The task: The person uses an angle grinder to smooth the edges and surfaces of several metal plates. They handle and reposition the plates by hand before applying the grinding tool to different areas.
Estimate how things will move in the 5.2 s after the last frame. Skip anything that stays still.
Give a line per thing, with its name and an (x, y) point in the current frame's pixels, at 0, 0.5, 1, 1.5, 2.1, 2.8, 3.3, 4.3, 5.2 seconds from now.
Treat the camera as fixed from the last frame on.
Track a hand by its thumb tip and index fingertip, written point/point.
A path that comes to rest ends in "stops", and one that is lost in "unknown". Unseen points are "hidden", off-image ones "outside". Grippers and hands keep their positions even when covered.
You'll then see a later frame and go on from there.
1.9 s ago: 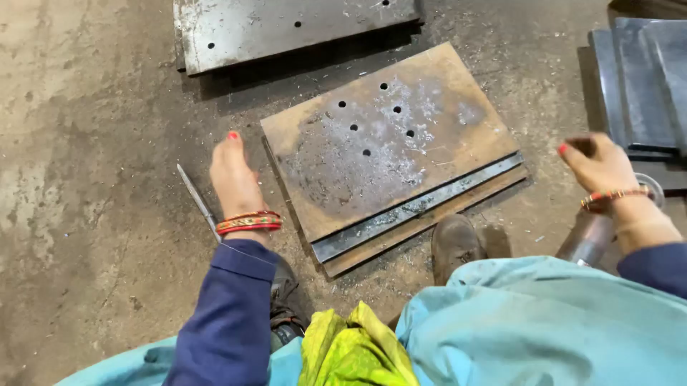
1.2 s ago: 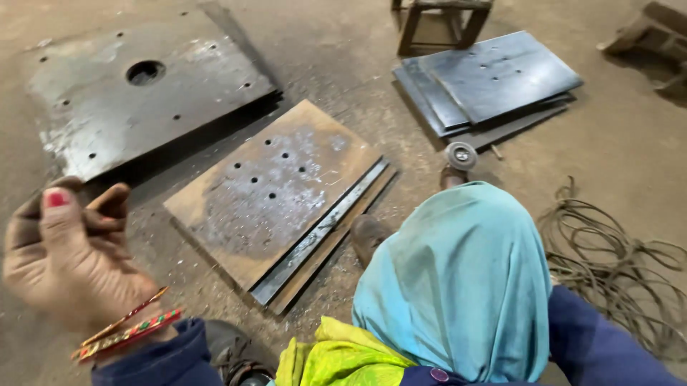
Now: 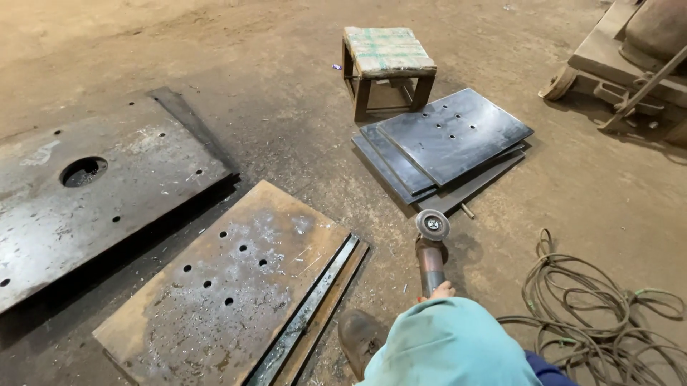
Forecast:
corded angle grinder: (432, 258) (437, 266) (408, 262) outside (151, 330) (316, 251) (314, 219) outside (307, 337)
right hand: (477, 300)/(483, 292) (469, 306)/(476, 295) (431, 296)/(434, 275) outside/(282, 339) (259, 382)/(243, 288) (306, 312)/(317, 258) (302, 277)/(309, 249) outside/(305, 377) (339, 348)/(345, 349)

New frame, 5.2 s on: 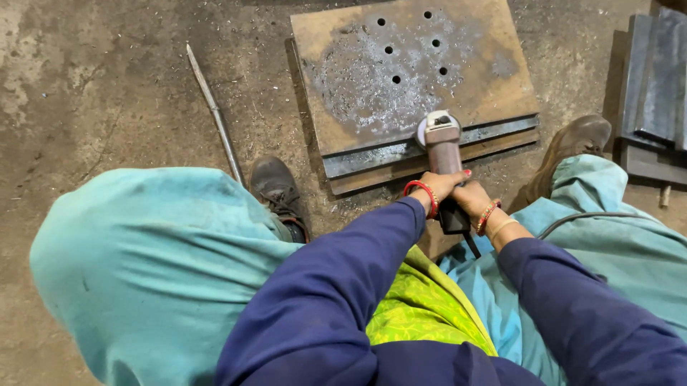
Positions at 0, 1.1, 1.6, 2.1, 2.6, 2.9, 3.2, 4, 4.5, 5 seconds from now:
corded angle grinder: (445, 160) (445, 164) (445, 166) (415, 165) (418, 159) (413, 158) (386, 162) (367, 160) (382, 157) (399, 163)
left hand: (467, 173)/(448, 185) (465, 175)/(445, 188) (465, 177)/(448, 187) (436, 172)/(427, 187) (438, 166)/(424, 182) (434, 166)/(423, 183) (409, 165)/(398, 184) (390, 162)/(384, 180) (404, 161)/(392, 180) (421, 167)/(408, 182)
right hand: (445, 190)/(444, 194) (445, 193)/(452, 193) (446, 196)/(455, 195) (421, 195)/(427, 191) (423, 188)/(428, 187) (420, 189)/(429, 186) (402, 188)/(408, 183) (385, 185)/(390, 179) (399, 182)/(407, 179) (413, 189)/(420, 186)

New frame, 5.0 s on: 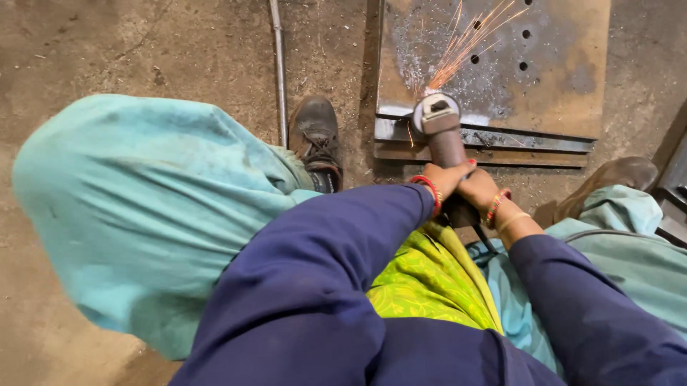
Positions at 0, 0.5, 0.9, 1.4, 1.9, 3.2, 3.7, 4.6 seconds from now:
corded angle grinder: (447, 149) (412, 136) (432, 140) (427, 145) (499, 168) (535, 149) (449, 115) (464, 115)
left hand: (472, 160)/(448, 172) (438, 144)/(416, 159) (458, 153)/(428, 165) (453, 159)/(424, 168) (519, 192)/(482, 189) (545, 173)/(511, 166) (477, 133)/(458, 135) (487, 137)/(463, 135)
right hand: (450, 181)/(456, 180) (421, 167)/(430, 160) (439, 173)/(444, 169) (433, 179)/(435, 173) (486, 199)/(483, 201) (510, 172)/(506, 173) (444, 149)/(449, 141) (452, 147)/(452, 145)

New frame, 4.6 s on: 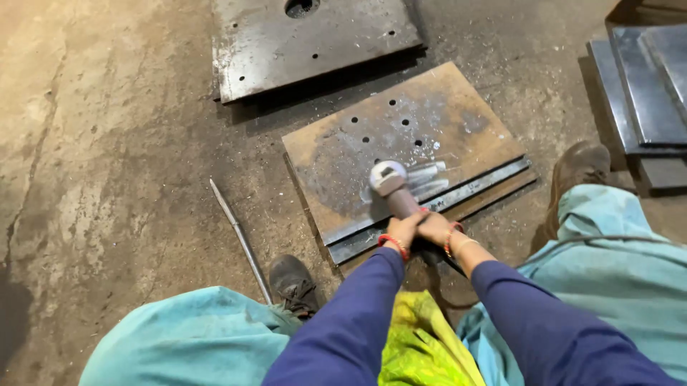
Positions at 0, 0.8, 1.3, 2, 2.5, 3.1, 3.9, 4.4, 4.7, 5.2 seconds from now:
corded angle grinder: (403, 203) (454, 192) (389, 217) (444, 205) (424, 215) (451, 213) (469, 213) (433, 223) (477, 206) (398, 221)
left hand: (424, 211)/(413, 216) (471, 204)/(450, 210) (413, 223)/(405, 231) (466, 218)/(450, 224) (445, 226)/(430, 233) (473, 227)/(451, 233) (490, 229)/(461, 230) (455, 235)/(432, 240) (496, 222)/(472, 227) (418, 230)/(407, 244)
right hand: (413, 230)/(415, 225) (454, 219)/(455, 221) (406, 243)/(408, 237) (449, 234)/(453, 235) (433, 244)/(436, 240) (455, 246)/(459, 244) (469, 243)/(472, 245) (441, 254)/(446, 251) (473, 235)/(475, 238) (410, 247)/(415, 244)

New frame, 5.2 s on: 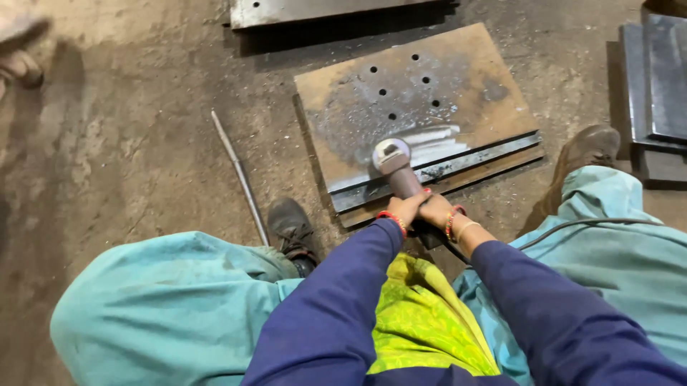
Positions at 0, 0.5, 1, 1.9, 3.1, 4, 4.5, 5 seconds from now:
corded angle grinder: (405, 182) (401, 180) (429, 179) (433, 182) (407, 165) (401, 165) (360, 182) (399, 174)
left hand: (427, 191)/(411, 205) (422, 189)/(405, 200) (449, 189)/(431, 202) (451, 192)/(437, 204) (425, 172)/(415, 186) (418, 172)/(406, 184) (379, 182)/(376, 198) (418, 181)/(406, 194)
right hand: (412, 210)/(417, 208) (411, 206)/(417, 206) (434, 207)/(442, 209) (436, 210)/(442, 213) (415, 191)/(419, 195) (411, 190)/(421, 193) (383, 203)/(390, 200) (413, 200)/(425, 201)

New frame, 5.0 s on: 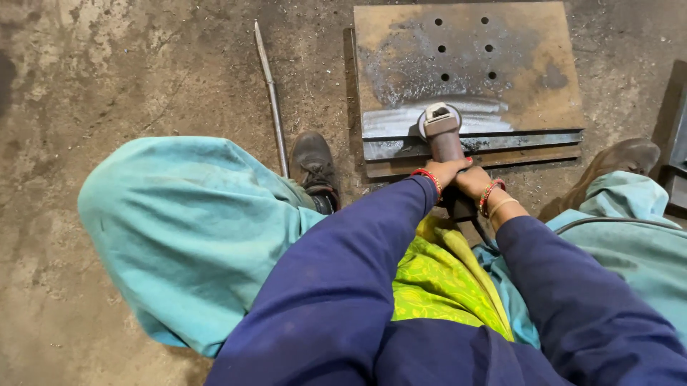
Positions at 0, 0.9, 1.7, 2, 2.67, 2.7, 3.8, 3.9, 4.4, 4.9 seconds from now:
corded angle grinder: (447, 148) (400, 129) (398, 93) (397, 100) (400, 135) (401, 136) (476, 142) (458, 141) (432, 146) (458, 150)
left hand: (469, 160)/(447, 169) (423, 130)/(404, 148) (419, 96)/(399, 116) (419, 103)/(401, 123) (424, 138)/(404, 153) (425, 139)/(407, 154) (496, 156)/(473, 165) (482, 156)/(463, 165) (457, 157)/(439, 170) (483, 164)/(464, 176)
right hand: (451, 178)/(461, 183) (416, 159)/(423, 156) (409, 124)/(412, 126) (410, 130)/(413, 129) (418, 163)/(425, 160) (419, 163)/(425, 160) (474, 172)/(479, 177) (463, 176)/(470, 178) (439, 175)/(442, 175) (456, 180)/(461, 183)

